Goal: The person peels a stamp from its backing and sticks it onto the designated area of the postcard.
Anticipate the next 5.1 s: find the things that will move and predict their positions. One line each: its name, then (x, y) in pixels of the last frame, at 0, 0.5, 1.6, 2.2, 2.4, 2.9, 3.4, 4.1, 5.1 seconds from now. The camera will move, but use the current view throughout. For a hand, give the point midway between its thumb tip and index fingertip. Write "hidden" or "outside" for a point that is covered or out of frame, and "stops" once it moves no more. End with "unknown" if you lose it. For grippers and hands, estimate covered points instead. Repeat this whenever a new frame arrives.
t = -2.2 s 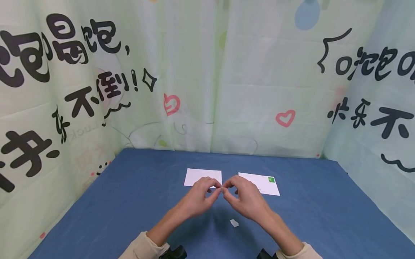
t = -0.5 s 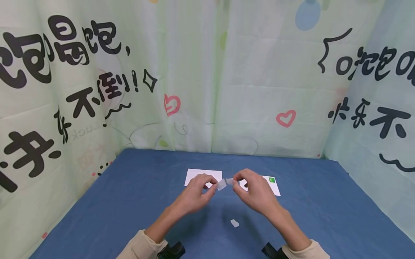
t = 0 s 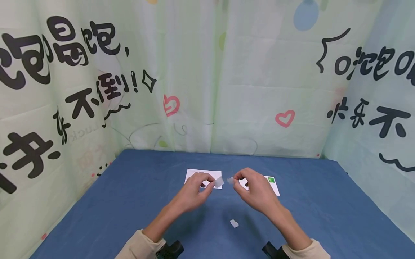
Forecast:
white stamp backing paper: (231, 181) (224, 219) stops
right hand: (239, 182) (239, 182) (230, 187) (227, 191) (227, 191) (227, 191) (226, 190) (227, 189) (230, 187)

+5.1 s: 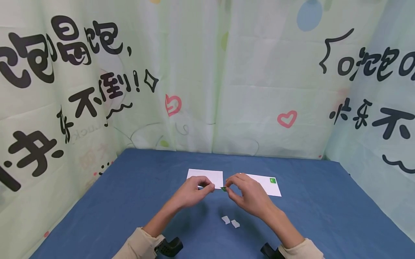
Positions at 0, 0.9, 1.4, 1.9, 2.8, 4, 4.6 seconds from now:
green postage stamp: (224, 189) (228, 188) (228, 187) (227, 181) (222, 179) (222, 176) (222, 175)
left hand: (220, 187) (210, 181) (206, 177) (201, 172) (197, 172) stops
right hand: (232, 187) (234, 187) (234, 186) (234, 180) (230, 178) (230, 174) (230, 174)

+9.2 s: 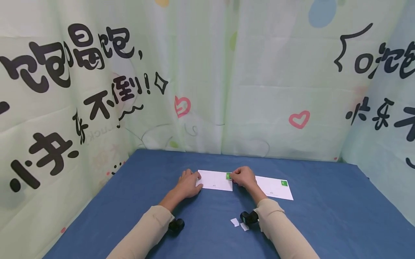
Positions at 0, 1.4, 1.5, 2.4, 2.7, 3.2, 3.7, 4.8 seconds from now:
right hand: (237, 177) (238, 177) (238, 177) (238, 174) (236, 172) (233, 175) (232, 179) (230, 182)

